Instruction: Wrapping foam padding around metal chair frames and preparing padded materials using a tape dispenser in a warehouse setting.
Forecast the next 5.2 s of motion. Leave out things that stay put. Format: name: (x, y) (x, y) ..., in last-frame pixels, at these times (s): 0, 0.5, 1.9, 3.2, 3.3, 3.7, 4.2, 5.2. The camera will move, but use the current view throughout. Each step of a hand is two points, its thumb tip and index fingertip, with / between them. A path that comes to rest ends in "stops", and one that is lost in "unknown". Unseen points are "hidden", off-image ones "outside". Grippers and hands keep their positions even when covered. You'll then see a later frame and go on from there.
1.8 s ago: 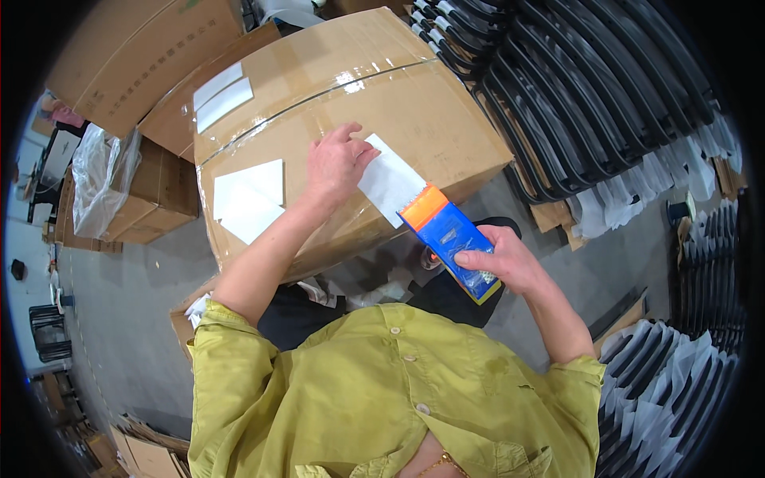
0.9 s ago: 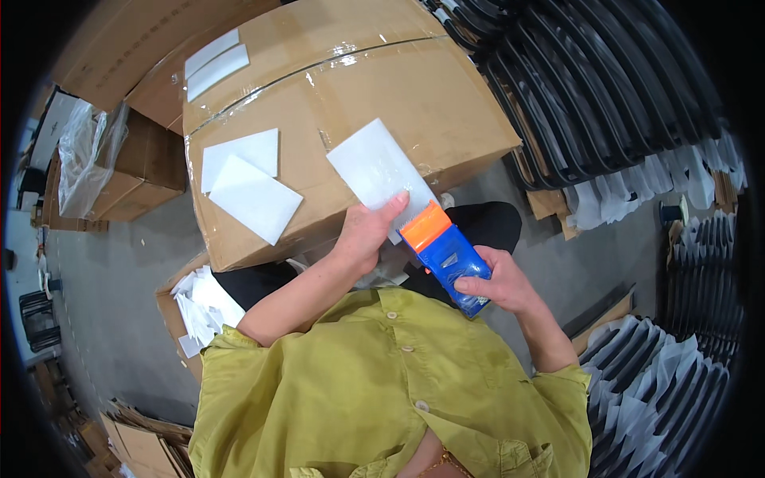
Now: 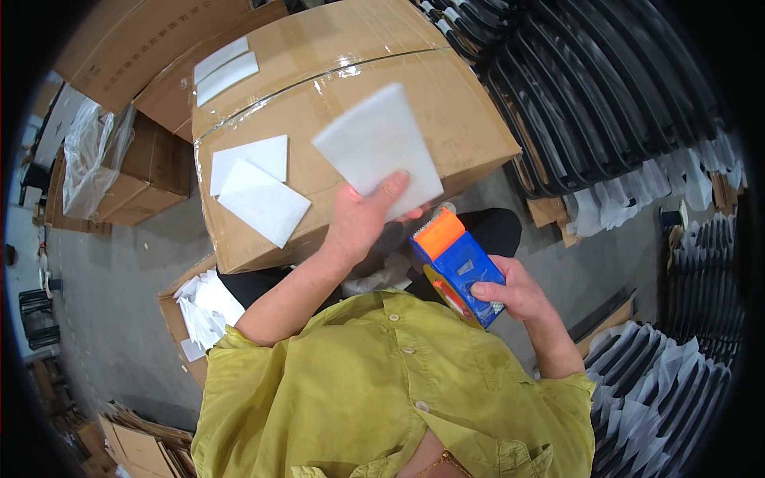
blue and orange tape dispenser: (458, 266) (461, 269) (431, 155) (227, 58) stops
white foam sheet: (380, 153) (356, 146) (233, 97) (222, 105) stops
left hand: (407, 177)/(413, 176) (376, 153)/(384, 152) (252, 106)/(224, 104) (202, 102)/(202, 98) (203, 101)/(203, 99) (197, 102)/(199, 102) (200, 112)/(204, 112) (196, 114)/(197, 113)
right hand: (476, 287)/(463, 280) (474, 305)/(470, 284) (461, 181)/(449, 153) unknown

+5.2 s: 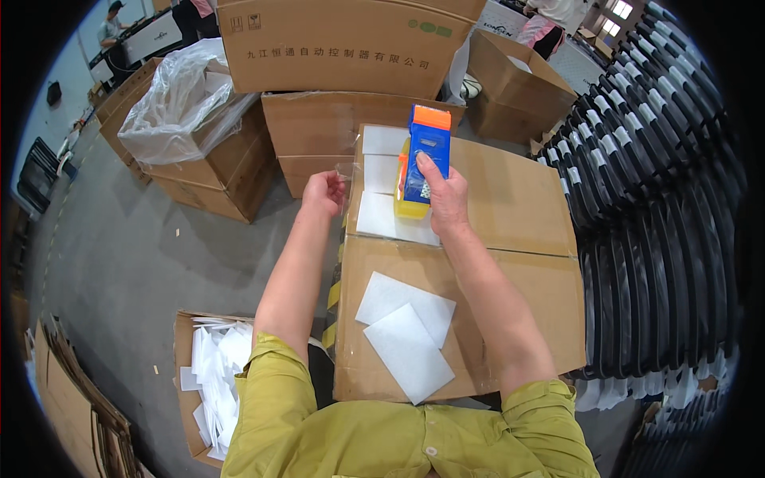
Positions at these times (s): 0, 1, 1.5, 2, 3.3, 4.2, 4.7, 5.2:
blue and orange tape dispenser: (424, 160) (453, 155) (580, 298) (580, 421) (498, 451) (493, 442) (500, 445) (497, 461)
white foam sheet: (408, 353) (408, 353) (419, 357) (470, 353) (515, 371) (515, 371) (513, 364) (540, 464)
left hand: (332, 173)/(335, 174) (379, 232)/(382, 222) (406, 343)/(435, 321) (473, 339)/(464, 327) (524, 346)/(517, 338) (506, 332)/(492, 321) (508, 394)/(502, 384) (507, 435)/(520, 430)
right hand: (421, 159)/(416, 164) (458, 155)/(446, 154) (600, 321)/(584, 294) (586, 449)/(579, 415) outside/(491, 464) (497, 457)/(482, 444) (502, 467)/(492, 454) (510, 458)/(493, 447)

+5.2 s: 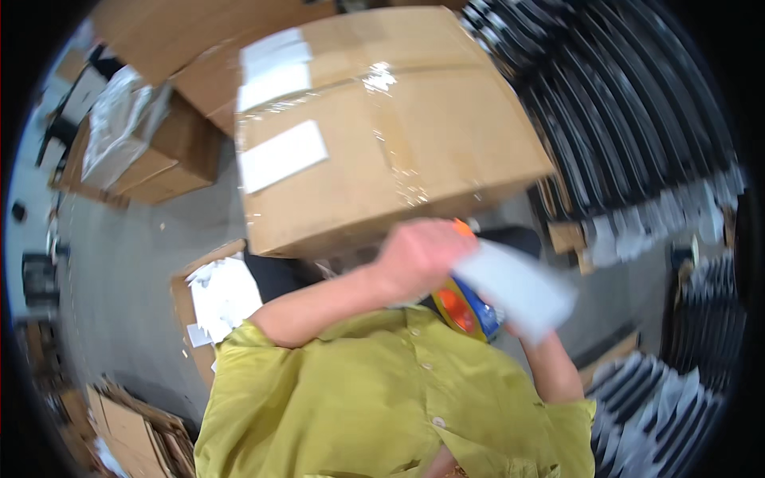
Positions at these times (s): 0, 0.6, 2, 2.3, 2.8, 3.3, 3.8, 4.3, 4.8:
blue and orange tape dispenser: (466, 301) (474, 274) (477, 273) (476, 265) (496, 279) (483, 292) (464, 277) (459, 265) (449, 255)
white foam sheet: (514, 288) (274, 106) (278, 117) stops
white foam sheet: (282, 155) (282, 155) (337, 176) (391, 165) (398, 165) stops
left hand: (455, 254)/(470, 244) (254, 134)/(242, 112) (348, 214)/(335, 190) (407, 197)/(393, 167) (412, 214)/(411, 186) (464, 239)/(461, 253) (434, 232)/(430, 233) (392, 143)/(385, 136) (365, 122)/(355, 115)
right hand: (478, 291)/(460, 285) (482, 274)/(474, 275) (488, 283)/(476, 278) (493, 283)/(475, 270) (507, 317)/(496, 291) (491, 332)/(488, 298) (473, 319)/(472, 293) (466, 294)/(465, 282) (455, 269)/(449, 263)

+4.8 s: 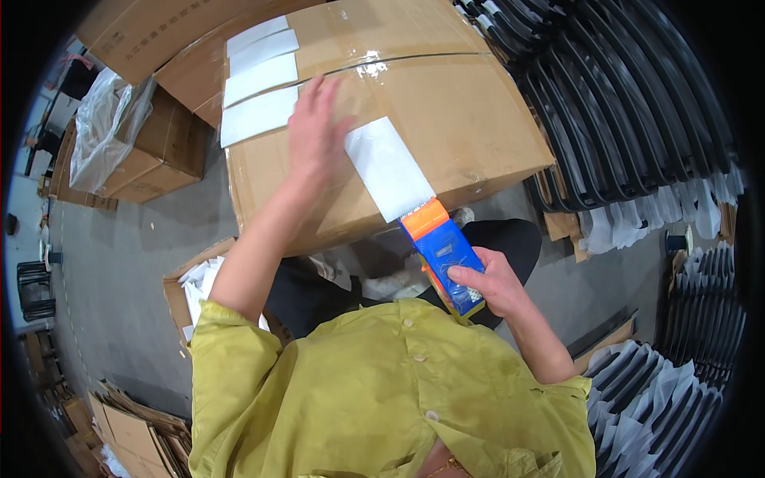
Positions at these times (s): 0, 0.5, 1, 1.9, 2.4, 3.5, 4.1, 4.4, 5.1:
blue and orange tape dispenser: (445, 257) (448, 281) (466, 288) (257, 172) (286, 120) stops
white foam sheet: (390, 168) (393, 187) (407, 188) (87, 199) (126, 100) hidden hidden hidden hidden
left hand: (350, 116)/(339, 108) (407, 211)/(411, 209) (423, 221)/(425, 209) (109, 217)/(121, 196) (136, 126)/(147, 119) unknown
right hand: (451, 270)/(444, 261) (463, 305)/(458, 290) (482, 295)/(469, 294) (289, 213)/(297, 168) (520, 114)/(533, 114) unknown

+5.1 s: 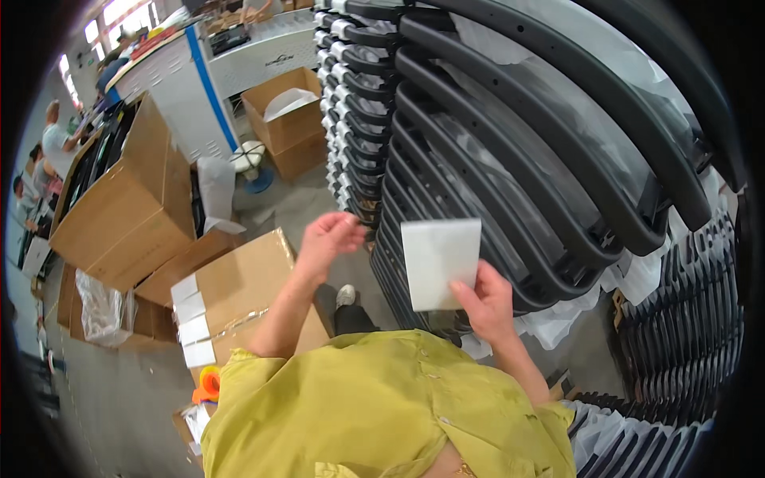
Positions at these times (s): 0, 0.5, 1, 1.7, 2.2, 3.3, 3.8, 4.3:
white foam sheet: (441, 264) (449, 89) (458, 43) (477, 102) (470, 65) outside outside outside
black metal chair frame: (587, 21) (587, 21) (598, 55) (640, 42) (666, 73) (633, 45) (632, 33) (617, 28)
left hand: (352, 217)/(357, 221) outside outside outside outside outside outside outside
right hand: (454, 284)/(452, 270) (461, 110)/(464, 101) (465, 62)/(469, 56) (468, 119)/(472, 123) (463, 80)/(476, 78) (451, 2)/(462, 9) outside outside

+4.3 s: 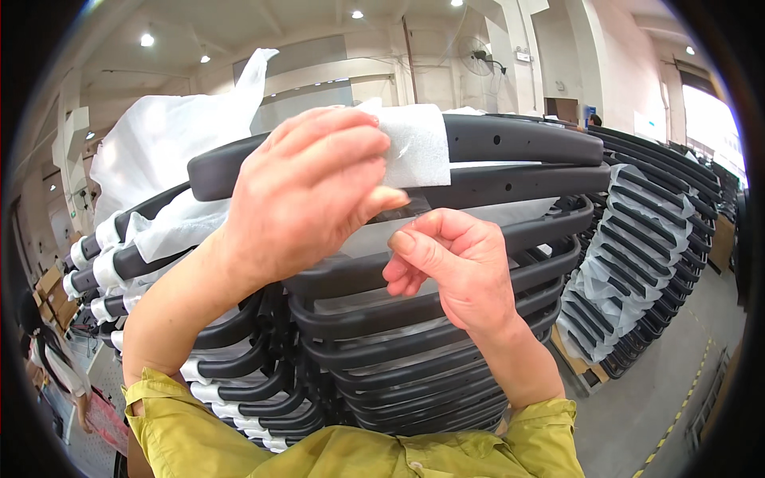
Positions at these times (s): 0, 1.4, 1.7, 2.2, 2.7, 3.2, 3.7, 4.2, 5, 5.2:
white foam sheet: (404, 146) (382, 153) (368, 152) (380, 113) (379, 140) (366, 146) hidden hidden hidden hidden
black metal chair frame: (418, 141) (410, 156) (420, 155) (439, 110) (471, 135) (443, 157) hidden hidden hidden hidden
left hand: (383, 193)/(376, 165) (369, 137)/(361, 129) (329, 124)/(350, 125) (345, 52)/(347, 66) (368, 100)/(339, 110) (372, 152)/(348, 134) unknown
right hand: (401, 236)/(394, 243) (482, 115)/(476, 98) (475, 168)/(507, 154) (498, 87)/(527, 113) (549, 140)/(557, 126) (593, 340)/(578, 335) (498, 409)/(488, 415) outside outside outside

